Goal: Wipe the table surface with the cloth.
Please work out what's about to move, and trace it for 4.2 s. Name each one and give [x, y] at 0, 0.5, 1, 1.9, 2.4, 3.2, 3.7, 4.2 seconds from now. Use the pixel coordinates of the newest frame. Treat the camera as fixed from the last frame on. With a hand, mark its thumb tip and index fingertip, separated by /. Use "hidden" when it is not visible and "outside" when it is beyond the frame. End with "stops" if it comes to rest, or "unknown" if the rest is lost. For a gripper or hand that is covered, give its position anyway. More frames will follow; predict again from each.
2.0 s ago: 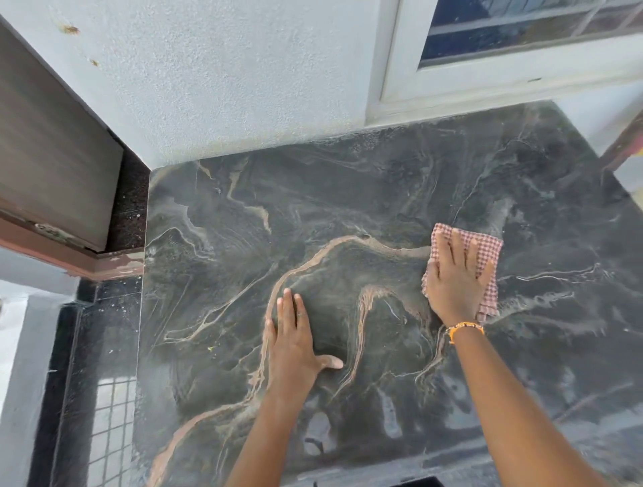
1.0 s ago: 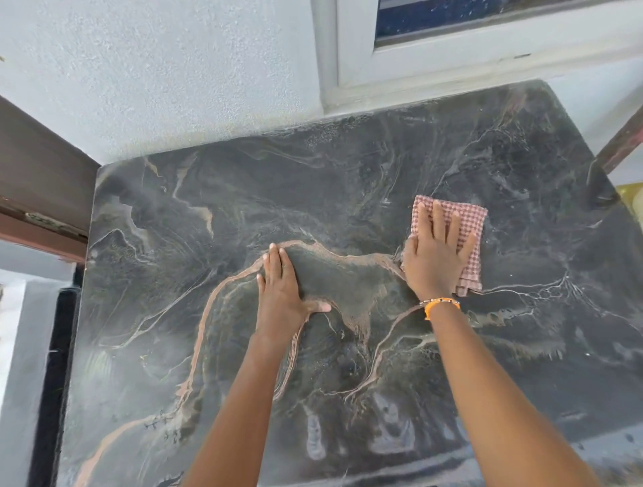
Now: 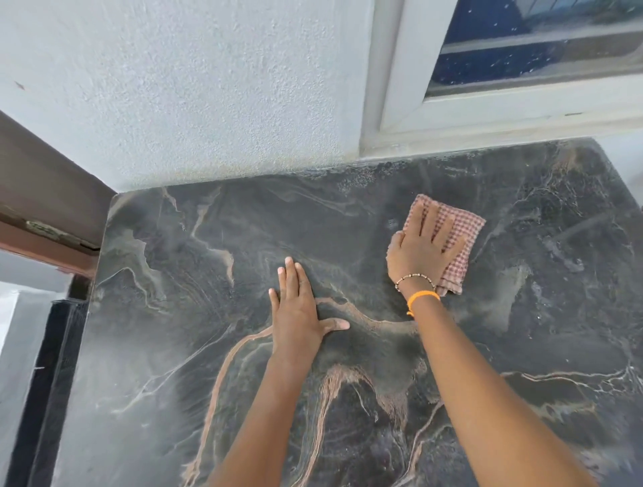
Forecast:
red and white checkered cloth: [444, 239] [360, 187] [399, 207] [517, 173] [451, 193] [618, 190] [412, 221] [535, 191]
left hand: [349, 317]/[293, 260] [346, 313]/[290, 257] [345, 310]/[290, 256] [481, 316]/[421, 254] [476, 321]/[423, 252] [486, 313]/[423, 251] [501, 336]/[398, 287] [523, 320]/[455, 259]
right hand: [402, 235]/[421, 205] [335, 199]/[326, 172] [370, 208]/[374, 178] [491, 176]/[486, 149] [422, 208]/[413, 177] [586, 181]/[598, 157] [387, 249]/[373, 215] [505, 205]/[499, 175]

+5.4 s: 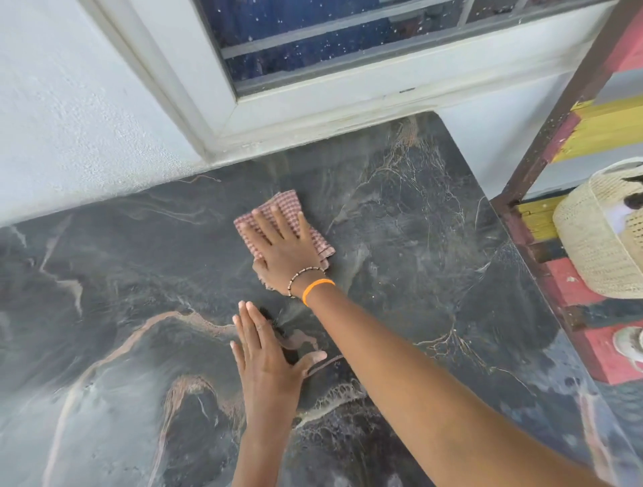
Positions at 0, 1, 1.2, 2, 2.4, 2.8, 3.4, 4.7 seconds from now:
red and white checkered cloth: [284, 233] [418, 289] [308, 301] [263, 414] [139, 340] [81, 429] [35, 413] outside
left hand: [326, 349]/[248, 303] [320, 371]/[259, 324] [262, 399]/[201, 355] [181, 455]/[111, 413] outside outside outside outside
right hand: [259, 259]/[246, 225] [383, 294]/[391, 255] [275, 320]/[275, 278] [218, 433]/[241, 382] [98, 366]/[114, 321] [73, 471]/[44, 437] outside/[3, 398] outside

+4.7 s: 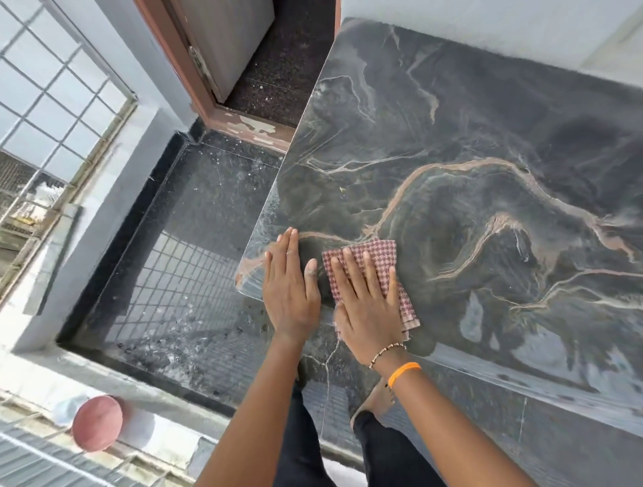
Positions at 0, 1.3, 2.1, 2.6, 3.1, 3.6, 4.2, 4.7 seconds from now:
red and white checkered cloth: [370, 284] [337, 293] [312, 302] [506, 334] [418, 325] [565, 371] [620, 406] [574, 302]
left hand: [305, 255]/[293, 232] [252, 297]/[242, 259] [249, 327]/[254, 294] [317, 360]/[332, 322] [342, 345]/[367, 319] [442, 376]/[467, 340] [467, 377]/[474, 345] [506, 389]/[512, 320]
right hand: [342, 303]/[340, 263] [300, 293]/[322, 258] [303, 329]/[269, 302] [486, 349]/[482, 301] [374, 314]/[402, 284] [529, 381]/[529, 338] [564, 378]/[608, 362] [537, 304]/[541, 269]

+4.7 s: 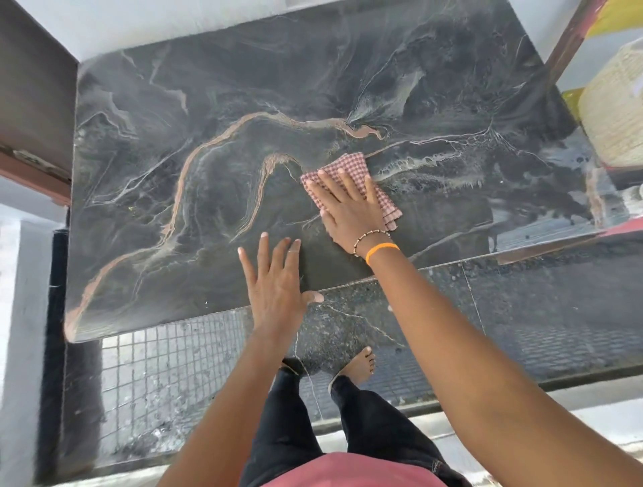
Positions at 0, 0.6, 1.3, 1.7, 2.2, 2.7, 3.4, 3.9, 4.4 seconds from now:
red and white checkered cloth: [349, 193] [500, 228] [414, 176] [498, 187] [381, 126] [529, 143] [458, 67] [529, 68] [590, 182]
left hand: [321, 290]/[293, 234] [339, 287]/[311, 220] [364, 255]/[321, 192] [361, 227]/[322, 170] [371, 209]/[336, 150] [388, 190]/[369, 128] [468, 166]/[411, 123] [458, 172]/[408, 124] [485, 196]/[430, 157]
right hand: [325, 210]/[313, 181] [457, 225]/[478, 194] [388, 188]/[380, 156] [459, 187]/[471, 156] [356, 140]/[348, 114] [495, 144]/[510, 117] [436, 77]/[427, 54] [504, 77]/[499, 51] [559, 185]/[557, 157]

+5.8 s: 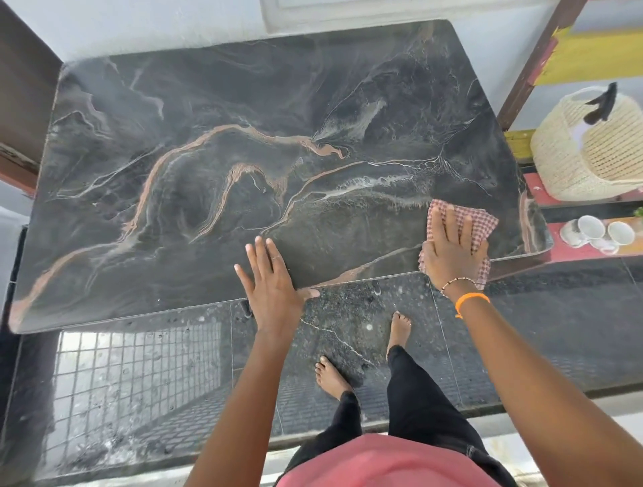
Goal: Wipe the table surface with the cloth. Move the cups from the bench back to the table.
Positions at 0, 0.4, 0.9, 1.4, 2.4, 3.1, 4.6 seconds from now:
red and white checkered cloth: [459, 239] [297, 255] [443, 245] [523, 224] [551, 261] [631, 179] [589, 169]
left hand: [318, 287]/[265, 241] [289, 330]/[241, 291] [382, 326]/[387, 274] [461, 294]/[477, 244] [565, 263]/[560, 213] [611, 189]/[602, 189] [603, 160]/[585, 154]
right hand: [431, 242]/[437, 211] [284, 286]/[260, 259] [442, 261]/[410, 251] [510, 232]/[497, 203] [569, 246]/[550, 228] outside [628, 168]/[609, 157]

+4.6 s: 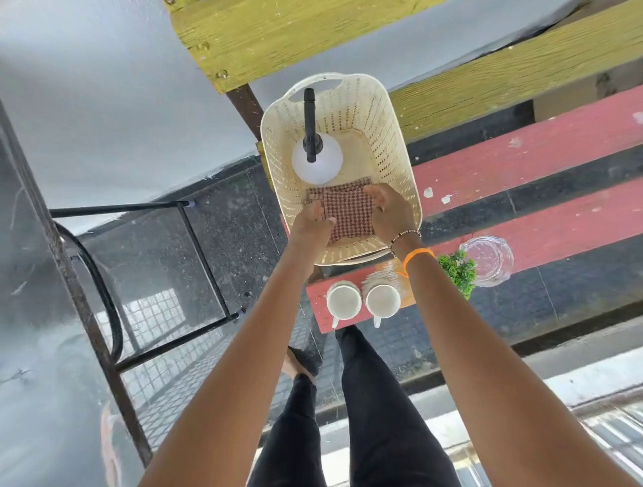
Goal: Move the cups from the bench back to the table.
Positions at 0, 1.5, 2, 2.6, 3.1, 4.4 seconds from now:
red and white checkered cloth: [344, 210] [337, 230] [337, 230] hidden hidden hidden
white ceramic cup stack: [344, 301] [283, 339] outside outside outside outside
white ceramic cup stack: [383, 298] [338, 319] outside outside outside outside
left hand: [331, 219]/[323, 198] [285, 343]/[295, 366] outside outside outside outside
right hand: [383, 212]/[366, 188] [334, 338]/[329, 358] outside outside outside outside

